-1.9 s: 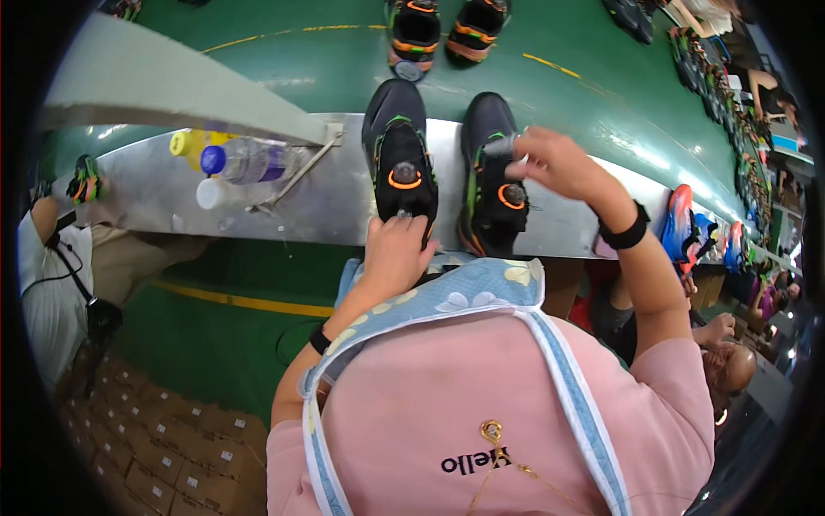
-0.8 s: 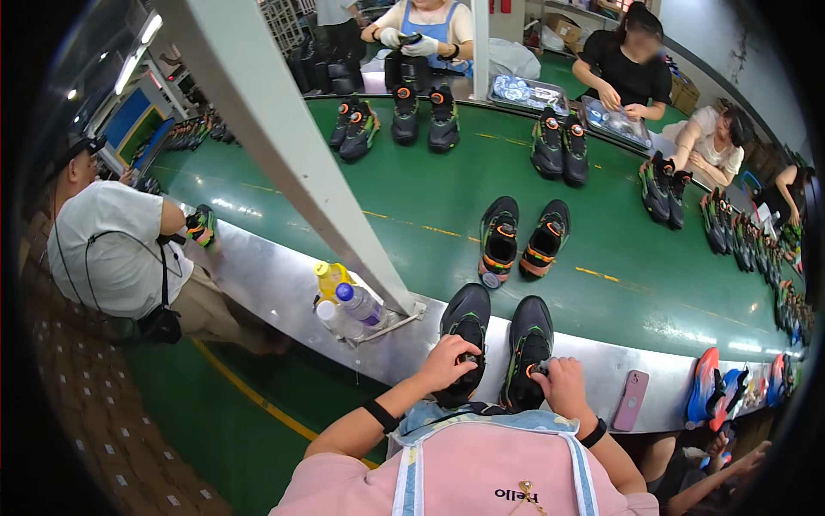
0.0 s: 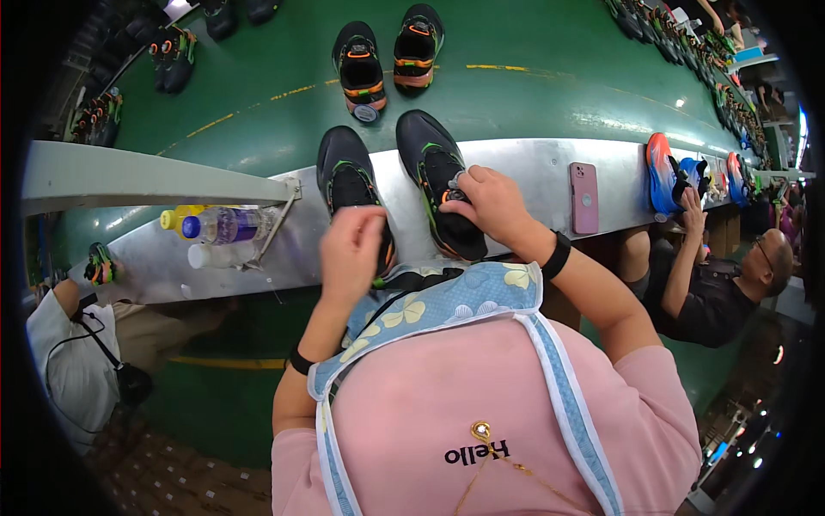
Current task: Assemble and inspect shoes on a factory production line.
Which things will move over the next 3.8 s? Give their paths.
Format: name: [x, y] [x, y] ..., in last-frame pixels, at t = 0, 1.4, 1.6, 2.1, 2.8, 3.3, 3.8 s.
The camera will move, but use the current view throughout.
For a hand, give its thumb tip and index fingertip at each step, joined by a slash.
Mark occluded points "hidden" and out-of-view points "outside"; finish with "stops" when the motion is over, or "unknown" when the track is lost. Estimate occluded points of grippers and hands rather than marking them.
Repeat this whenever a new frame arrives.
left hand: [375, 221]/[380, 211] [460, 236]/[468, 234] [459, 235]/[468, 232] [457, 236]/[466, 231] [399, 249]/[410, 256] [334, 233]/[345, 233] [371, 251]/[383, 248]
right hand: [449, 205]/[463, 188] [467, 212]/[466, 190] [456, 229]/[456, 204] [454, 226]/[463, 205] [449, 211]/[457, 194] [359, 241]/[327, 223] [386, 234]/[354, 229]

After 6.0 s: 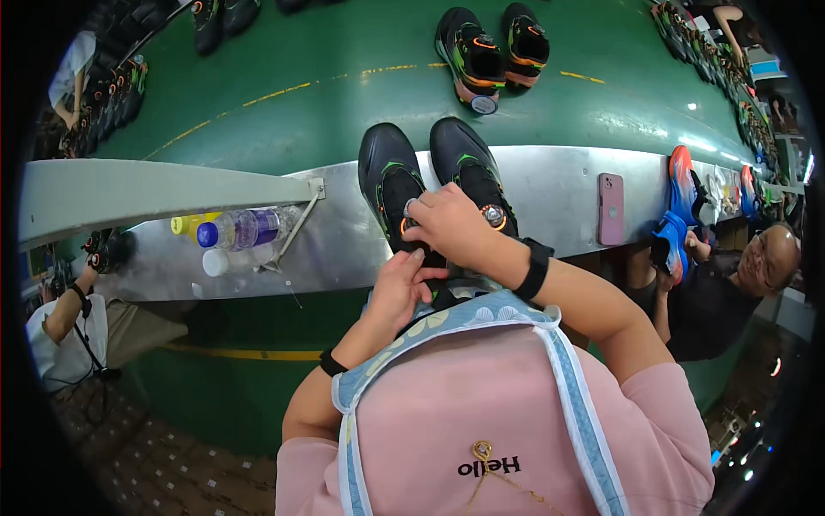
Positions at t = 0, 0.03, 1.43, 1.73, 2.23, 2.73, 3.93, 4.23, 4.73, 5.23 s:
black sneaker with orange dial: [394, 196] [393, 195] [410, 203] [405, 202] [391, 200] [390, 199] [396, 201] [393, 200] [399, 206] [397, 217]
black sneaker with orange dial: [472, 187] [472, 187] [474, 197] [468, 188] [468, 188] [468, 188] [468, 188] [468, 188] [468, 188] [460, 205]
left hand: [419, 249]/[428, 253] [420, 249]/[429, 254] [393, 260]/[408, 261] [409, 247]/[421, 247] [417, 252]/[425, 252] [406, 257]/[422, 253] [404, 257]/[418, 258] [405, 259]/[421, 259] [415, 272]/[419, 270] [410, 256]/[370, 212]
right hand: [409, 238]/[415, 217] [407, 237]/[414, 215] [498, 233]/[493, 209] [434, 238]/[428, 223] [417, 243]/[412, 223] [411, 248]/[412, 227] [428, 243]/[417, 226] [415, 248]/[420, 222] [502, 219]/[491, 196] [498, 257]/[504, 220]

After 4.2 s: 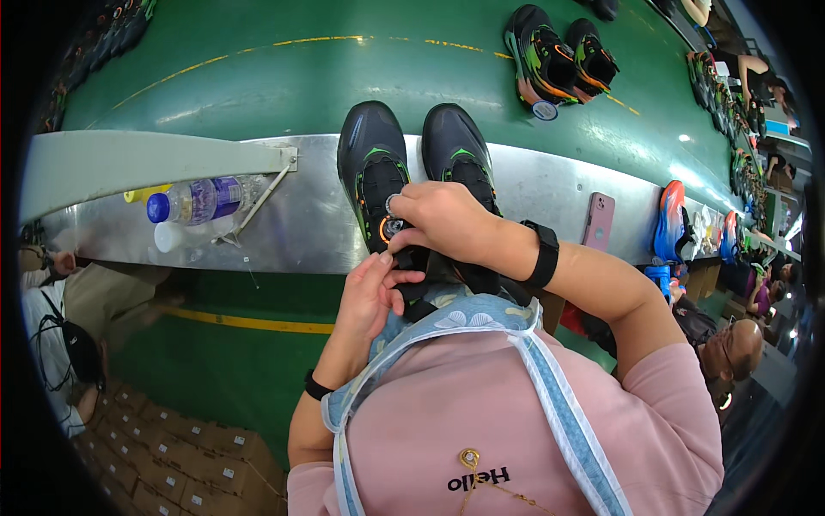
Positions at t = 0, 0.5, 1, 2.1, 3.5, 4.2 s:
black sneaker with orange dial: [379, 183] [388, 193] [385, 201] [436, 131] outside outside
black sneaker with orange dial: [462, 178] [462, 178] [452, 198] [469, 159] outside outside
left hand: [383, 254]/[400, 255] [394, 272]/[399, 269] [389, 248]/[350, 192] [405, 185]/[392, 146] [419, 146]/[424, 143] unknown
right hand: [398, 245]/[408, 216] [500, 228]/[491, 200] [482, 262]/[496, 223] [461, 235]/[453, 217] outside [478, 210]/[476, 216]

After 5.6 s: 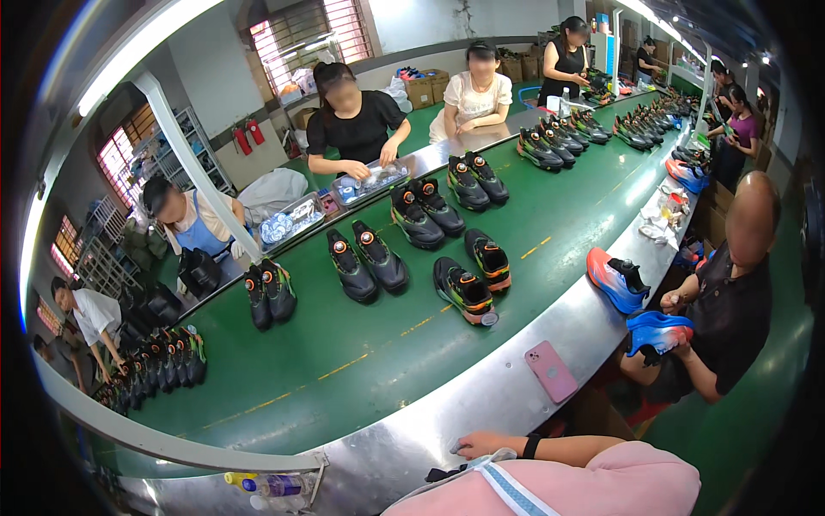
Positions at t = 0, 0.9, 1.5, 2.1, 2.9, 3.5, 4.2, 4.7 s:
right hand: [459, 454]/[458, 451] [455, 458]/[459, 458] [408, 477]/[415, 485] [383, 484]/[386, 496] [352, 504]/outside outside/[309, 505] outside outside

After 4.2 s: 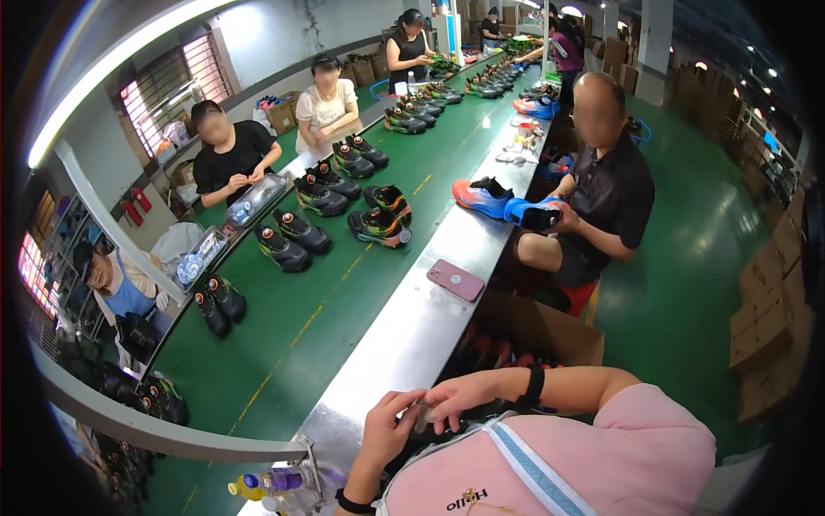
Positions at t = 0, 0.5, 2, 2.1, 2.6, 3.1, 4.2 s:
left hand: [417, 407]/[423, 393] [489, 403]/[494, 398] [477, 338]/[471, 329] [475, 340]/[468, 329] [445, 352]/[441, 350] [443, 365]/[442, 360] [470, 405]/[473, 400]
right hand: [429, 414]/[427, 421] [498, 414]/[499, 421] [502, 362]/[459, 317] [498, 368]/[455, 335] [471, 384]/[443, 370] [452, 373]/[450, 359] [478, 384]/[468, 414]

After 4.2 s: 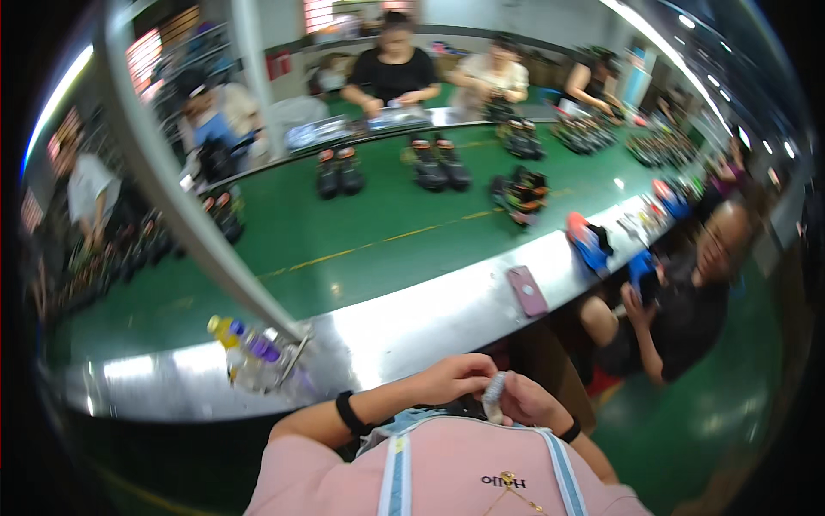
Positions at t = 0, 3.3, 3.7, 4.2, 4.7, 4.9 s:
right hand: [511, 372]/[484, 392] [487, 452]/[480, 457] [479, 454]/[471, 460] [474, 457]/[466, 462] [540, 385]/[536, 378] [604, 369]/[617, 353]

